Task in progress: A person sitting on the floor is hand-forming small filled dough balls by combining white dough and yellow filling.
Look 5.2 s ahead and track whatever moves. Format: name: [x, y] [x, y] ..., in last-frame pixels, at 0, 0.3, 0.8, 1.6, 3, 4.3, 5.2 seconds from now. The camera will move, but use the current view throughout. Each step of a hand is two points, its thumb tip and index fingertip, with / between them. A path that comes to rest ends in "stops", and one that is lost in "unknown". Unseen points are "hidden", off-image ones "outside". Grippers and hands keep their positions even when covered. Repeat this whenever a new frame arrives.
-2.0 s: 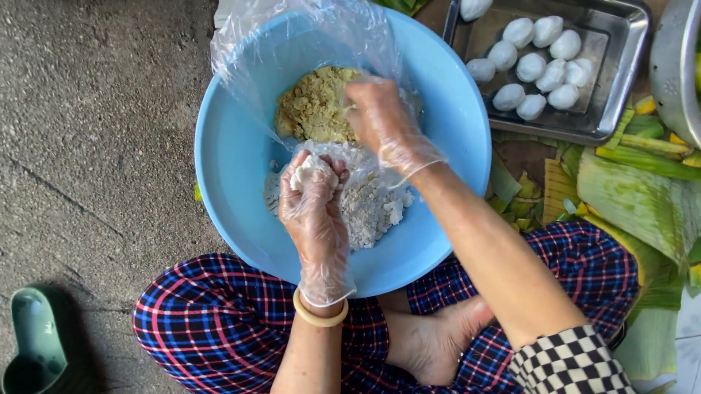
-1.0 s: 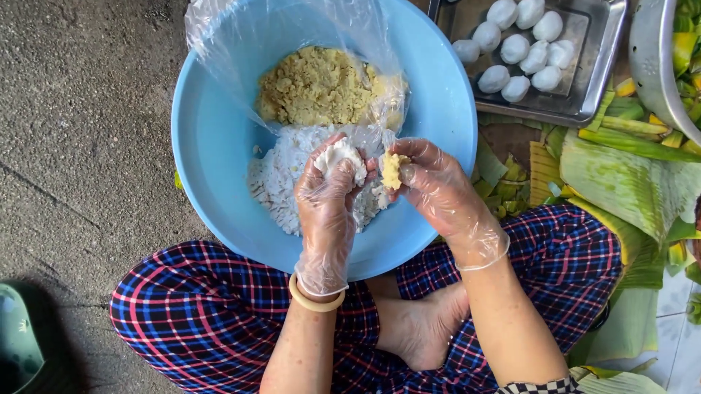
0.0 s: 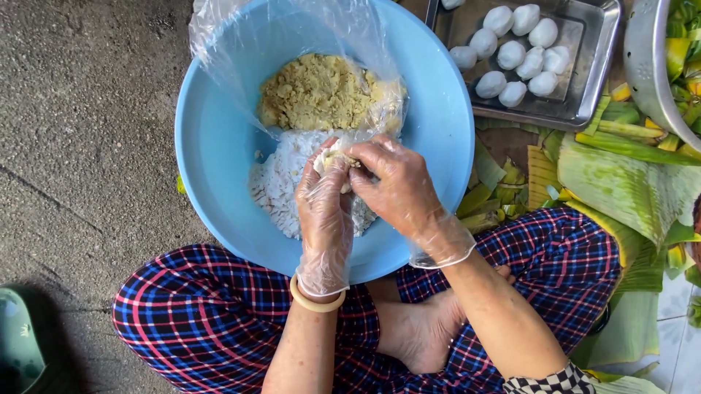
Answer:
white dough ball: [333, 163] [335, 162] [362, 184] [359, 170] [362, 167] [416, 168] [305, 152]
lump of yellow filling: [340, 160] [333, 164] [364, 185] hidden hidden hidden hidden
left hand: [343, 158]/[334, 143] [319, 145]/[322, 133] [322, 141]/[337, 116] [332, 160]/[348, 147] [344, 156]/[350, 143] [316, 164]/[322, 144] [296, 162]/[283, 129]
right hand: [350, 169]/[343, 154] [374, 141]/[364, 93] [365, 192]/[363, 168] [362, 182]/[346, 162] [364, 201]/[354, 160] [425, 121]/[410, 160] [367, 181]/[367, 167]

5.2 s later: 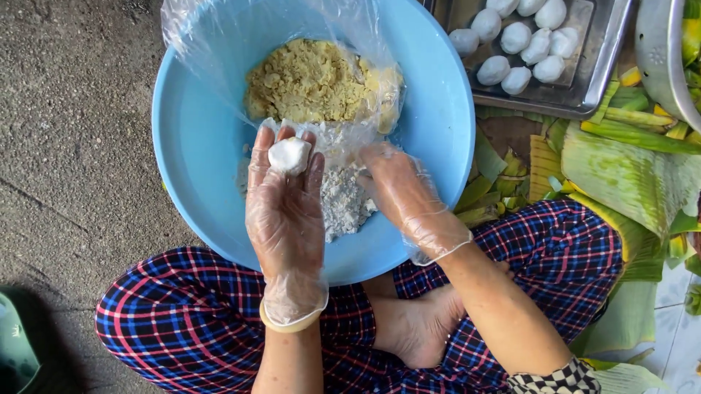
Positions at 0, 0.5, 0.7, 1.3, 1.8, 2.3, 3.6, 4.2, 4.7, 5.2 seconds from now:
white dough ball: [289, 155] [325, 163] [343, 171] [363, 165] [355, 162] [363, 170] hidden hidden hidden [343, 220]
left hand: [280, 168]/[264, 129] [307, 164]/[314, 136] [335, 168]/[334, 148] [347, 172]/[350, 151] [339, 167]/[345, 141] [349, 168]/[359, 156] [346, 183]/[311, 148] [366, 233]/[340, 165] [339, 204]/[330, 153] [261, 198]/[271, 141]
right hand: [359, 179]/[358, 163] [367, 193]/[358, 181] [390, 203]/[391, 185] [390, 201]/[392, 190] [407, 193]/[409, 180] [372, 200]/[388, 164] [342, 221]/[324, 211] [376, 182]/[351, 144] [358, 209]/[335, 171] [348, 228]/[337, 183]

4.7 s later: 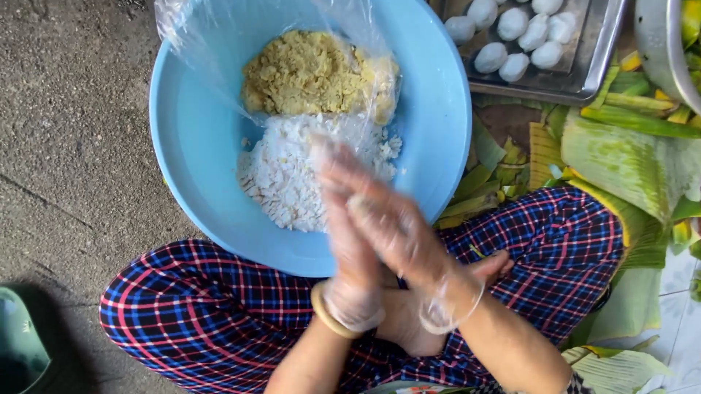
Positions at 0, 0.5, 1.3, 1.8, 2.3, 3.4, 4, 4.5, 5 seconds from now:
white dough ball: hidden [339, 210] [368, 171] [480, 76] [437, 4] stops
left hand: [335, 190]/[326, 141] [257, 184]/[267, 128] [358, 171]/[359, 153] [350, 179]/[349, 143] [346, 170]/[363, 172] [284, 169]/[293, 155] [354, 179]/[349, 151] [365, 191]/[352, 158] [355, 173]/[342, 151]
right hand: [354, 196]/[331, 159] [344, 215]/[333, 170] [369, 192]/[375, 173] [503, 81]/[523, 37] [402, 192]/[478, 39] [371, 176]/[370, 164] [364, 177]/[357, 157] [371, 180]/[366, 164] [378, 172]/[375, 158]

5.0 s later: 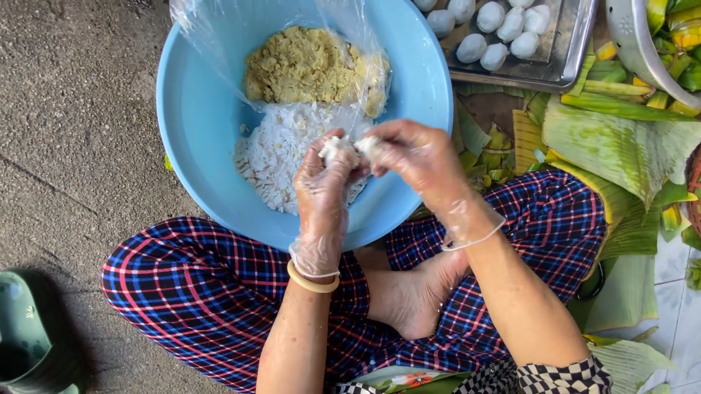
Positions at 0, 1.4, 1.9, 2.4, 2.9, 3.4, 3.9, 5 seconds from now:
white dough ball: [346, 150] [257, 144] [257, 132] [263, 134] [307, 132] [335, 132] [334, 132] [336, 141]
lump of yellow filling: hidden hidden hidden hidden [365, 95] [349, 115] [334, 134] [341, 143]
left hand: [351, 151]/[338, 132] [260, 138]/[238, 127] [260, 132]/[235, 118] [266, 137]/[241, 120] [310, 130]/[294, 112] [322, 130]/[329, 112] [312, 123]/[321, 106] [320, 139]/[324, 121]
right hand: [372, 147]/[369, 134] [337, 141]/[320, 131] [350, 138]/[338, 127] [317, 66]/[306, 57] [371, 117]/[373, 92] [344, 150]/[328, 131] [346, 131]/[351, 90] [344, 152]/[338, 115]

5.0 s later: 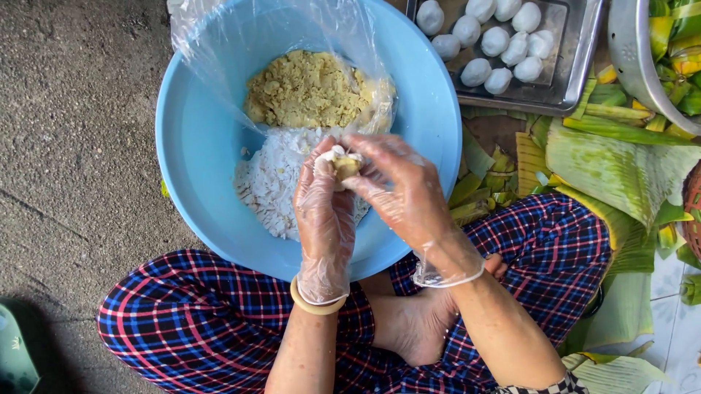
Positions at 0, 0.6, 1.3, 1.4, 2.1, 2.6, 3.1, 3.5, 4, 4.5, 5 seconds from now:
white dough ball: [340, 166] [330, 167] [323, 165] [333, 166] [337, 180] [352, 174] [347, 178] [351, 185] hidden hidden hidden
lump of yellow filling: [345, 167] [339, 162] [331, 161] [345, 161] hidden hidden hidden hidden hidden hidden hidden
left hand: [324, 163]/[326, 144] [324, 159]/[320, 140] [315, 162]/[309, 145] [327, 161]/[330, 140] [314, 163]/[329, 164] [337, 167]/[346, 158] [325, 169]/[345, 158] [335, 167]/[341, 166] [295, 185]/[347, 146] [322, 189]/[287, 136] [274, 175]/[249, 138]
right hand: [348, 178]/[343, 141] [354, 159]/[353, 154] [326, 170]/[327, 145] [336, 174]/[333, 149] [346, 183]/[330, 174] [355, 177]/[349, 173] [350, 187]/[341, 180] [354, 188]/[351, 181] [320, 195]/[313, 162] [361, 161]/[358, 182] [358, 168]/[337, 128]

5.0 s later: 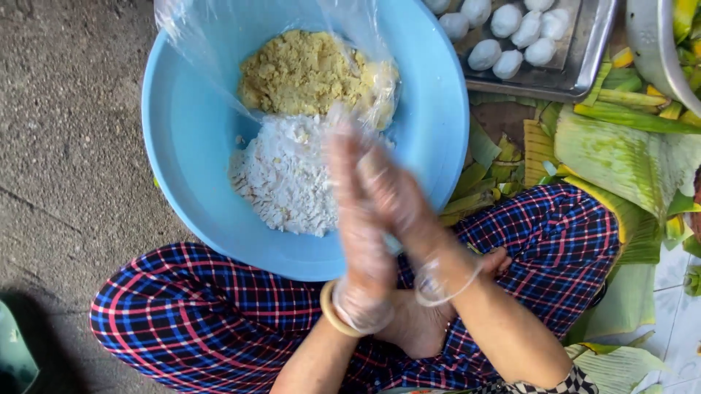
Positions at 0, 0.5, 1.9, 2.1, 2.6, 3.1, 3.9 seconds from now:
white dough ball: hidden hidden [328, 150] [330, 155] [345, 159] [349, 156] [410, 145]
left hand: [273, 167]/[246, 126] [327, 169]/[284, 123] [315, 151]/[312, 138] [309, 150]/[319, 143] [332, 160]/[334, 135] [335, 154]/[341, 133] [294, 157]/[329, 135]
right hand: [363, 160]/[340, 117] [365, 195]/[344, 189] [367, 169]/[376, 186] [396, 208]/[392, 210] [360, 187]/[359, 173] [368, 183]/[362, 168] [428, 99]/[394, 128]

